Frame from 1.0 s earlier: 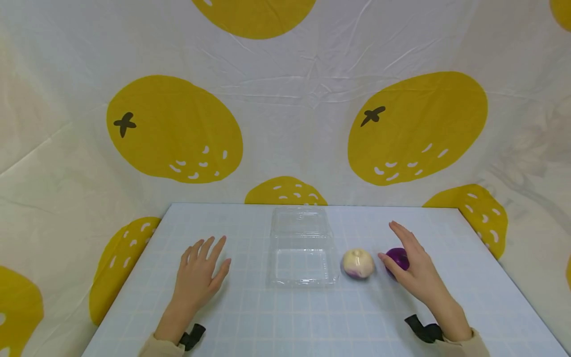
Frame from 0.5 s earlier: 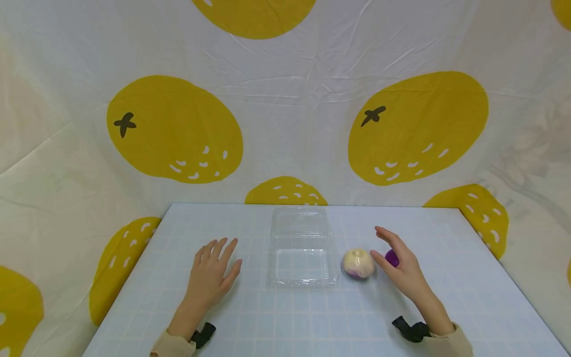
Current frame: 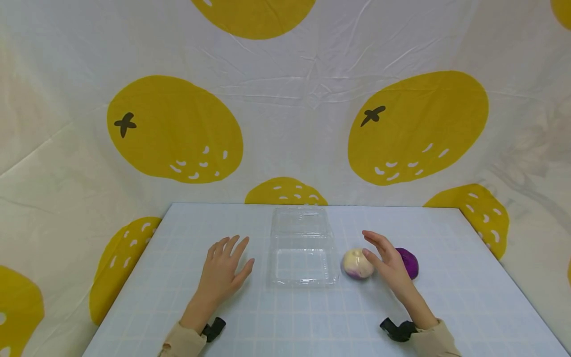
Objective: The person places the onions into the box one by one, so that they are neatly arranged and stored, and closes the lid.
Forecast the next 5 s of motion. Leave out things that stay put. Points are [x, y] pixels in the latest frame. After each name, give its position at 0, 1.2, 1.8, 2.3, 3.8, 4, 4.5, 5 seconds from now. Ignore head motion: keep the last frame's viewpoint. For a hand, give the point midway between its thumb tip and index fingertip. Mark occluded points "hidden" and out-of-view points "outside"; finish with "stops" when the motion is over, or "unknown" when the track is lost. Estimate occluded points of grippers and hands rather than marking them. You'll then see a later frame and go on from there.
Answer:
white onion: [358, 264] [358, 264] [357, 263] [357, 262] [357, 255] [357, 251] [353, 241] [340, 234]
left hand: [247, 252] [275, 255] [278, 260] stops
right hand: [365, 243] [353, 256] [352, 260] [353, 260] [354, 254] [354, 250] [349, 240] [337, 233]

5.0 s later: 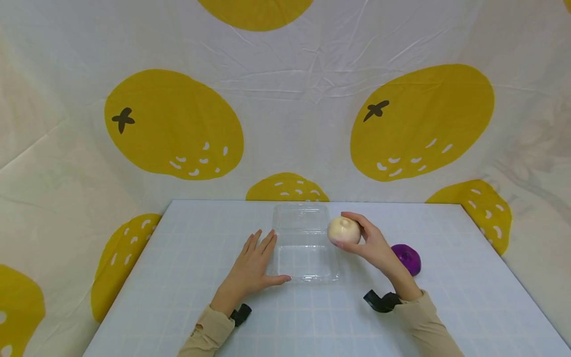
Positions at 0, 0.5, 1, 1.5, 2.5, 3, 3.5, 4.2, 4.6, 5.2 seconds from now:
white onion: [344, 231] [328, 228] [309, 229] [296, 238] [289, 254] stops
right hand: [340, 230] [322, 226] [304, 228] [291, 239] [285, 256] [285, 260] [285, 260] [291, 246] [301, 235] [340, 223]

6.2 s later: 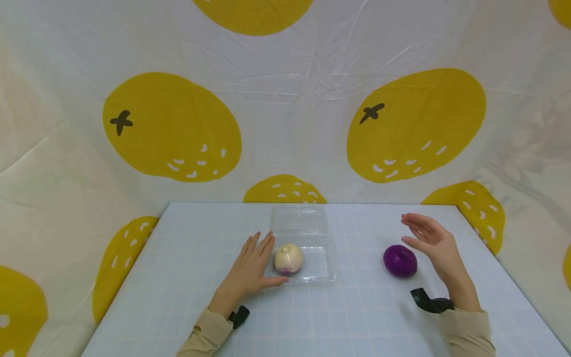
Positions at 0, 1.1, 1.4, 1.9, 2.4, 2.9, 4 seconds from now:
purple onion: [400, 261] [400, 261] [400, 260] [400, 259] [400, 253] [394, 246] [366, 237]
right hand: [408, 228] [404, 259] [403, 262] [403, 261] [403, 256] [398, 249] [369, 240]

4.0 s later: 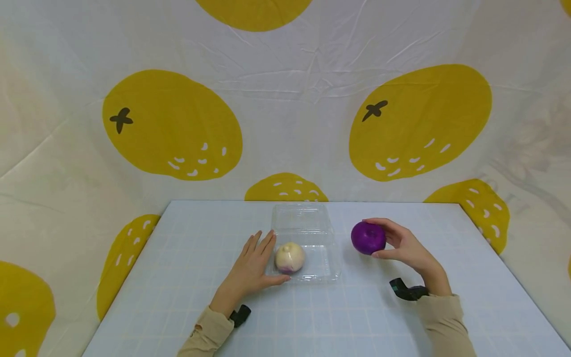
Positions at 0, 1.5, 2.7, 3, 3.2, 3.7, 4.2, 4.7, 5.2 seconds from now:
purple onion: [368, 237] [324, 250] [319, 258] stops
right hand: [371, 239] [320, 253] [315, 263] [314, 263] [314, 262] [314, 261] [315, 247] [330, 224] [339, 227]

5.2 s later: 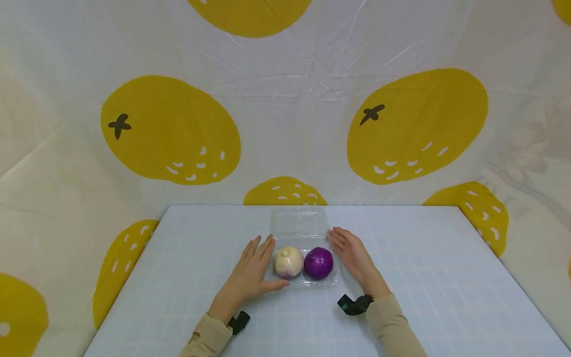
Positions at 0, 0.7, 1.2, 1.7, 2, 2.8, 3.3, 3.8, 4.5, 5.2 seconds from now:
left hand: [279, 263] [280, 263] [279, 264] [279, 263] [279, 263] [267, 232] [267, 207] [267, 212] [265, 220] [260, 247]
right hand: [338, 231] [336, 229] [335, 230] [331, 232] [331, 232] [329, 233] [330, 233] [336, 226] [343, 212] [346, 246]

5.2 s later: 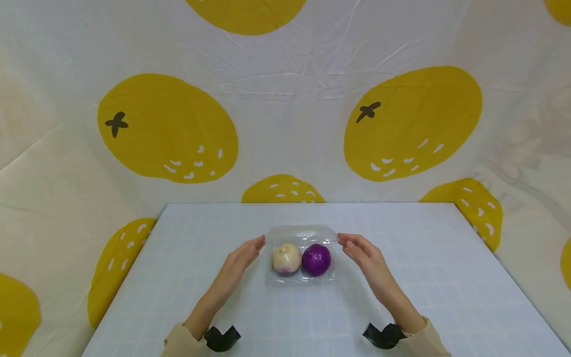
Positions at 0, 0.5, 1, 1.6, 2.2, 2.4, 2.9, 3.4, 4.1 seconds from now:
left hand: [258, 244] [261, 263] [264, 269] [265, 274] [269, 284] stops
right hand: [343, 242] [339, 261] [336, 265] [336, 274] [335, 280] [335, 280] stops

